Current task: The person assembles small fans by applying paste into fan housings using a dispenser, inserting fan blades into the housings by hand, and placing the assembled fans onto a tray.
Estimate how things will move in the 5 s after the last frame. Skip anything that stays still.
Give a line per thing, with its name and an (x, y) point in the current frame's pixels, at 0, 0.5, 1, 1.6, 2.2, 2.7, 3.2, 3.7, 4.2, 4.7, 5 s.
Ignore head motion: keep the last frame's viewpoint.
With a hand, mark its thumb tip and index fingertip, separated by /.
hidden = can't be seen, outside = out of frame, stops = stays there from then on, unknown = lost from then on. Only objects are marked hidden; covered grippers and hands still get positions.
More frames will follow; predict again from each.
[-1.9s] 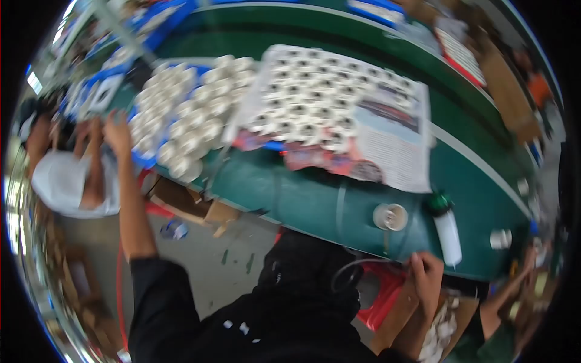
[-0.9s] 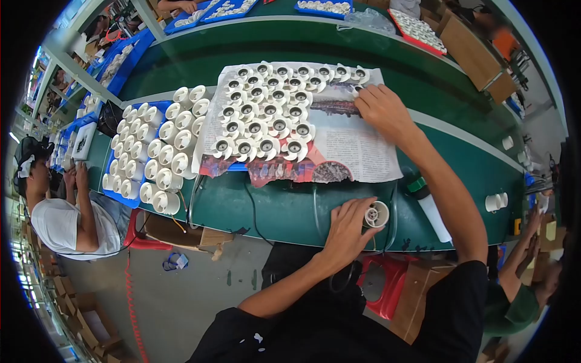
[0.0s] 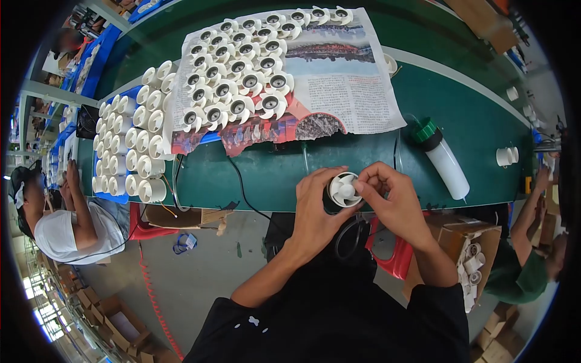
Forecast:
white cylindrical fan housing: (345, 190) (348, 187) (353, 185) (102, 177) (97, 157) hidden hidden hidden hidden hidden hidden
white cylindrical fan housing: (503, 157) (503, 157) (503, 157) (503, 157) (503, 157) (503, 157) (499, 158) (469, 125) (336, 185) (336, 182) (326, 180)
white cylindrical fan housing: (513, 155) (513, 155) (513, 155) (513, 155) (513, 155) (513, 155) (510, 155) (474, 155) (366, 189) stops
white fan blade: (343, 189) (347, 186) (348, 186) (98, 178) hidden hidden hidden hidden hidden hidden hidden
left hand: (355, 206)/(342, 170) (355, 198)/(343, 168) (356, 201)/(350, 175) (108, 177)/(88, 179) (92, 147)/(88, 158) (94, 152)/(94, 144) (240, 182)/(240, 175) (263, 188)/(259, 178) (340, 201)/(340, 167) (345, 200)/(338, 158) (338, 198)/(323, 155)
right hand: (358, 185)/(360, 182) (365, 181)/(366, 176) (386, 178)/(395, 197) (429, 166)/(422, 186) (408, 169)/(410, 185) (417, 185)/(420, 202) (507, 158)/(517, 157) (486, 158)/(483, 147) (375, 189)/(361, 175) (369, 184)/(368, 168) (437, 159)/(463, 134)

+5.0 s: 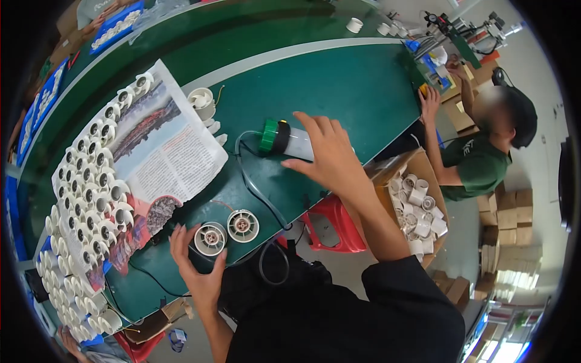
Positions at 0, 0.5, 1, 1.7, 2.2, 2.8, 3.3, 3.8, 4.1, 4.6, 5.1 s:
white paste dispenser with green cap: (300, 143) (351, 114) (253, 189) (246, 184) (240, 193) (234, 203) (291, 163) (285, 176) (284, 178) (282, 181) (340, 155)
white cylindrical fan housing: (210, 240) (219, 238) (221, 232) (220, 232) (221, 233) (220, 234) (219, 235) (219, 228) (220, 229) (214, 236) (208, 244)
white cylindrical fan housing: (242, 226) (242, 226) (242, 226) (242, 226) (242, 226) (242, 226) (242, 226) (240, 226) (240, 226) (235, 231) (229, 236)
left hand: (225, 251)/(186, 226) (229, 251)/(197, 225) (228, 248)/(198, 228) (229, 249)/(200, 231) (231, 249)/(201, 229) (230, 248)/(201, 231) (230, 247)/(200, 227) (248, 244)/(227, 229) (247, 242)/(227, 229) unknown
right hand: (291, 155)/(300, 113) (323, 123)/(328, 84) (311, 221)/(189, 146) (282, 200)/(212, 144) (281, 215)/(211, 154) (270, 182)/(192, 176) (347, 163)/(294, 106) (359, 178)/(277, 118) (363, 178)/(278, 127) (367, 181)/(274, 127) (345, 126)/(333, 106)

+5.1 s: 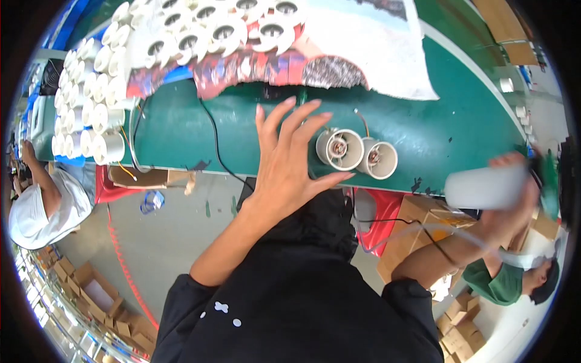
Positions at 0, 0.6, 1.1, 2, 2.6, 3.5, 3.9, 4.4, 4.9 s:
white paste dispenser with green cap: (495, 187) (470, 168) (452, 156) stops
white cylindrical fan housing: (341, 149) (320, 143) (310, 142) (333, 167) (323, 177) (163, 127) stops
white cylindrical fan housing: (379, 159) (379, 159) (379, 159) (379, 159) (379, 159) (388, 165) (368, 162) (368, 163) (371, 171)
white fan blade: (271, 33) (271, 33) (283, 32) (336, 168) (323, 179) (156, 126) stops
white fan blade: (286, 9) (286, 9) (286, 9) (286, 9) (286, 9) (300, 11) (403, 123) (369, 161) (374, 172)
left hand: (342, 175)/(332, 117) (330, 165)/(314, 118) (322, 164)/(301, 118) (336, 188)/(337, 144) (319, 198)/(315, 155) (380, 190)/(384, 144) (371, 178)/(367, 136) (363, 179)/(371, 138) (364, 189)/(376, 147)
right hand: (521, 178)/(512, 152) (428, 78)/(437, 56) (324, 63)/(319, 48) (391, 172)/(404, 192) (372, 194)/(395, 206) (329, 47)/(328, 38) (409, 158)/(416, 147) (392, 165)/(393, 159) (384, 185)/(388, 176)

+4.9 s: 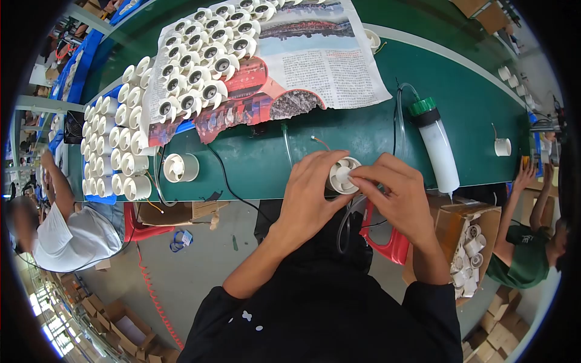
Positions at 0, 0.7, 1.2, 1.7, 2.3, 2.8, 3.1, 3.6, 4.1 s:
white cylindrical fan housing: (181, 168) (181, 168) (181, 168) (145, 173) (87, 166) hidden hidden hidden hidden
white cylindrical fan housing: (345, 176) (296, 194) (167, 199) (143, 210) (87, 180) hidden hidden hidden hidden
white fan blade: (175, 168) (175, 168) (175, 168) (137, 174) (85, 166) hidden hidden hidden hidden
white fan blade: (344, 175) (298, 192) (169, 196) (144, 205) hidden hidden hidden hidden hidden
left hand: (348, 194)/(344, 154) (314, 210)/(290, 173) (187, 194)/(158, 180) (135, 183)/(118, 171) (81, 163)/(76, 168) (97, 164)/(107, 167) (246, 171)/(253, 193) (288, 158)/(279, 175) (286, 158)/(278, 175)
right hand: (356, 185)/(358, 176) (335, 156)/(346, 162) (334, 145)/(344, 155) (332, 146)/(343, 153) (332, 147)/(343, 154) (331, 151)/(340, 157) (332, 152)/(342, 158) stops

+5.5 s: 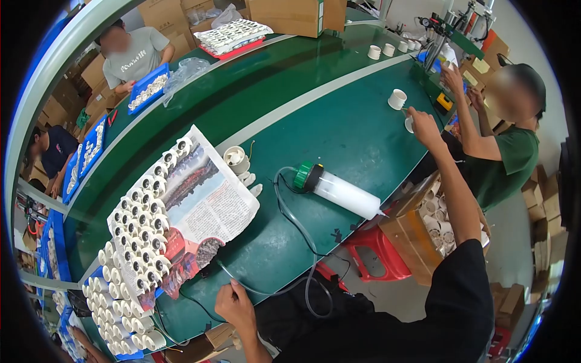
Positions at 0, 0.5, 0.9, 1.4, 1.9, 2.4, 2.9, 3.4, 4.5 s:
white paste dispenser with green cap: (339, 191) (339, 191) (339, 191) (323, 190) (373, 160) (296, 216) (294, 215) (294, 216) (326, 195)
white cylindrical fan housing: (397, 99) (395, 101) (260, 212) (239, 282) (232, 290) (231, 297) hidden hidden (245, 283)
white cylindrical fan housing: (411, 124) (408, 114) (326, 174) (277, 258) (277, 258) hidden hidden hidden (276, 257)
left hand: (233, 281)/(235, 294) (234, 281)/(236, 293) (245, 290)/(232, 289) (272, 279)/(241, 261) (272, 280)/(244, 265) (272, 280)/(243, 269) unknown
right hand: (414, 124)/(409, 115) (402, 99)/(403, 95) (337, 186)/(324, 183) (300, 219)/(291, 197) (339, 181)/(330, 127) (281, 262)/(227, 206) (278, 258)/(238, 214) (279, 260)/(245, 212) (343, 213)/(288, 188)

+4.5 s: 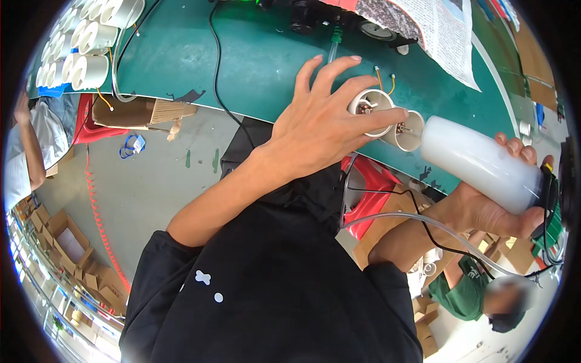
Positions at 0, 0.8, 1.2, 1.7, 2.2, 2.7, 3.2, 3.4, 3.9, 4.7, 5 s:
white paste dispenser with green cap: (490, 166) (491, 169) (490, 187) (497, 192) (509, 201) (534, 224) stops
white cylindrical fan housing: (372, 113) (373, 113) (358, 101) (356, 91) (287, 107) (322, 108) (317, 110) (225, 77) (181, 48) stops
white cylindrical fan housing: (406, 130) (407, 131) (400, 129) (400, 129) (400, 129) (400, 129) (400, 129) (400, 129) (400, 129) (372, 118) (369, 120)
white fan blade: outside outside outside outside outside (324, 107) (317, 109) (223, 71) (175, 45) stops
white fan blade: outside outside outside outside outside outside outside outside outside (404, 129) (382, 121)
left hand: (363, 135)/(400, 118) (366, 134)/(401, 120) (354, 125)/(356, 68) (359, 123)/(352, 55) (308, 143)/(279, 71) (332, 139)/(325, 67) (321, 145)/(323, 79) (247, 103)/(211, 45) (357, 128)/(364, 71) (377, 147)/(384, 89) (369, 145)/(385, 95)
right hand: (536, 241)/(533, 159) (533, 241)/(542, 157) (495, 155)/(505, 160) (479, 61)/(495, 45) outside (352, 98)/(354, 94) (388, 127)/(411, 164) outside/(423, 44) outside (421, 136)/(415, 128) (425, 129)/(427, 117)

